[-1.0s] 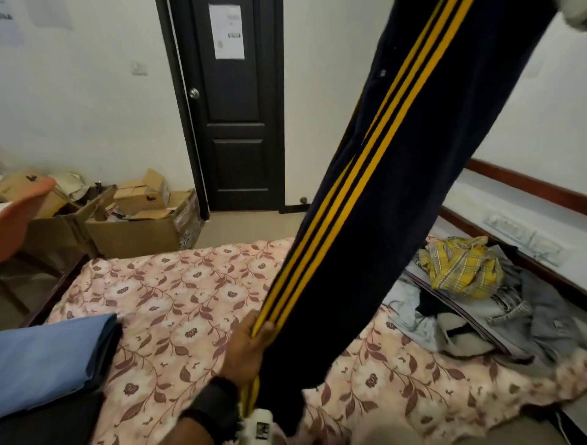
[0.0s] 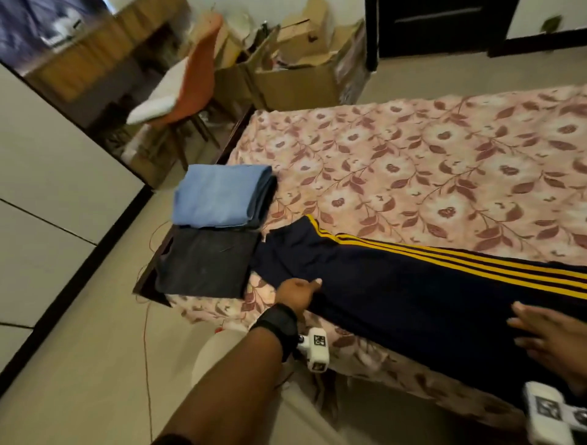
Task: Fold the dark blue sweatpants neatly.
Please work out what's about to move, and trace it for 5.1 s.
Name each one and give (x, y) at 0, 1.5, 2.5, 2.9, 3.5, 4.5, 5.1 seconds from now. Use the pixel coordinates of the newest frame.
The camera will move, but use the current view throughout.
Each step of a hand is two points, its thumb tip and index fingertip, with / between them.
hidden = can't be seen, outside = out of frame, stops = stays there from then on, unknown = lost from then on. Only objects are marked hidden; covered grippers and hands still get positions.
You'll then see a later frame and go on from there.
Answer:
dark blue sweatpants with yellow stripes: hidden (432, 308) (563, 333) (549, 324) (551, 329) (499, 327) (506, 332)

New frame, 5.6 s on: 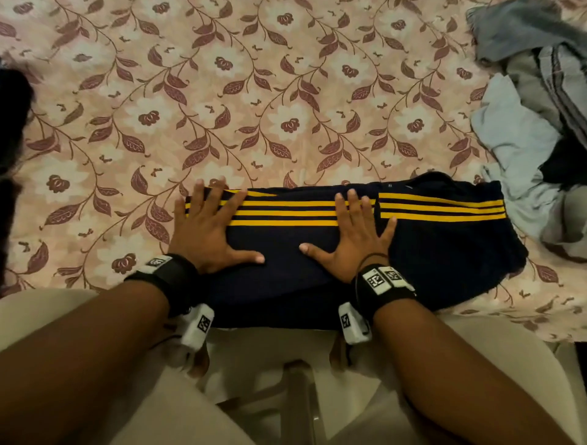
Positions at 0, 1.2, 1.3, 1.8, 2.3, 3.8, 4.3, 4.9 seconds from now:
dark blue sweatpants with yellow stripes: (349, 252) (353, 272) (367, 277) (411, 262) (367, 251) (336, 249) (336, 249) (335, 265)
left hand: (264, 256)/(243, 189) (215, 274)/(216, 263) (232, 273)/(234, 253) (331, 217)/(302, 204) (264, 214)/(255, 212) (301, 279)/(292, 210) (304, 279)/(293, 215) (257, 285)/(231, 258)
right hand: (304, 244)/(340, 196) (391, 270)/(403, 243) (370, 282)/(381, 260) (395, 252)/(384, 278) (331, 271)/(344, 248) (291, 244)/(317, 208) (289, 289)/(313, 246) (293, 305)/(316, 253)

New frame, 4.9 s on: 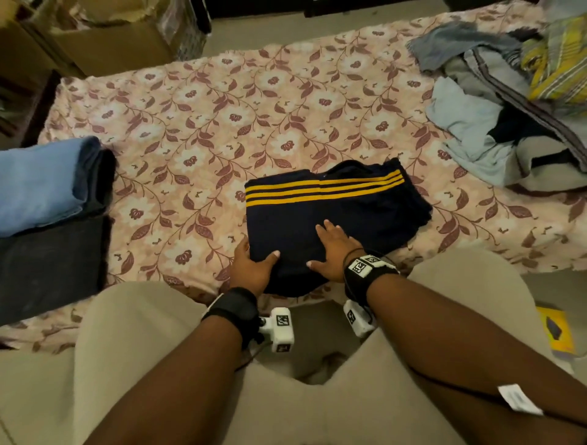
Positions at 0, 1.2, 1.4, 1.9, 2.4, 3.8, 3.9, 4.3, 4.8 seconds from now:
dark blue sweatpants with yellow stripes: (330, 223) (375, 209) (373, 211) (360, 210) (300, 192) (303, 227) stops
left hand: (277, 251)/(256, 239) (355, 247)/(354, 233) (340, 243)/(340, 230) (290, 219)/(291, 212) (202, 234)/(201, 230) (248, 243)/(239, 244) (250, 250)/(236, 248) (304, 238)/(298, 216) (307, 230)/(276, 211)
right hand: (307, 263)/(319, 226) (400, 214)/(409, 209) (401, 193)/(426, 191) (374, 190)/(407, 163) (291, 204)/(337, 212) (362, 231)/(365, 218) (353, 230)/(371, 205) (308, 243)/(317, 207) (310, 235)/(318, 201)

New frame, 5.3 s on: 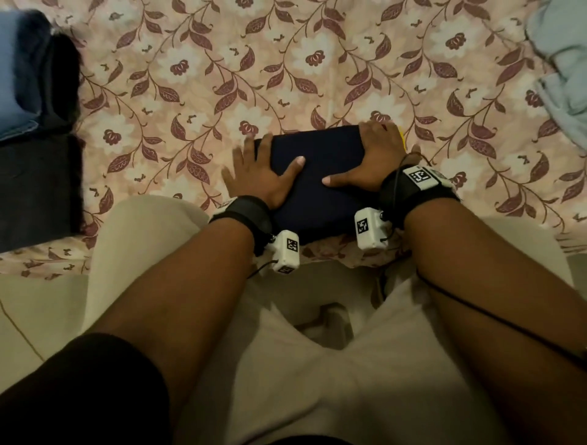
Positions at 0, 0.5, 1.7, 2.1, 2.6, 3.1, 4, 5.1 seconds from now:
left hand: (301, 157)/(270, 136) (328, 202)/(318, 169) (250, 229)/(257, 239) (238, 231)/(244, 237) (256, 160)/(251, 180) (255, 132)/(251, 158) (332, 184)/(311, 142) (290, 214)/(286, 231)
right hand: (321, 179)/(364, 126) (335, 194)/(351, 150) (407, 212)/(406, 221) (411, 215)/(410, 232) (418, 144)/(430, 140) (403, 127)/(403, 147) (337, 178)/(354, 139) (362, 205)/(371, 182)

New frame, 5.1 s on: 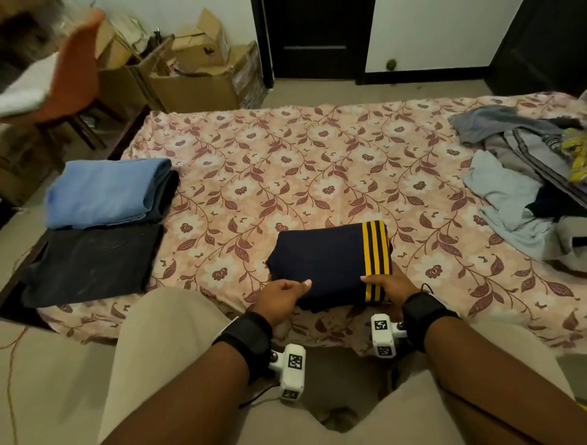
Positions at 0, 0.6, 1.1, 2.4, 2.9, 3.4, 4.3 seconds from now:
dark blue sweatpants with yellow stripes: (330, 264) (329, 265) (331, 262) hidden hidden (97, 259) (97, 259)
left hand: (309, 279)/(305, 295) (318, 271)/(310, 288) (302, 248)/(306, 255) unknown
right hand: (362, 278)/(368, 265) (365, 264)/(365, 264) (373, 271)/(365, 271) unknown

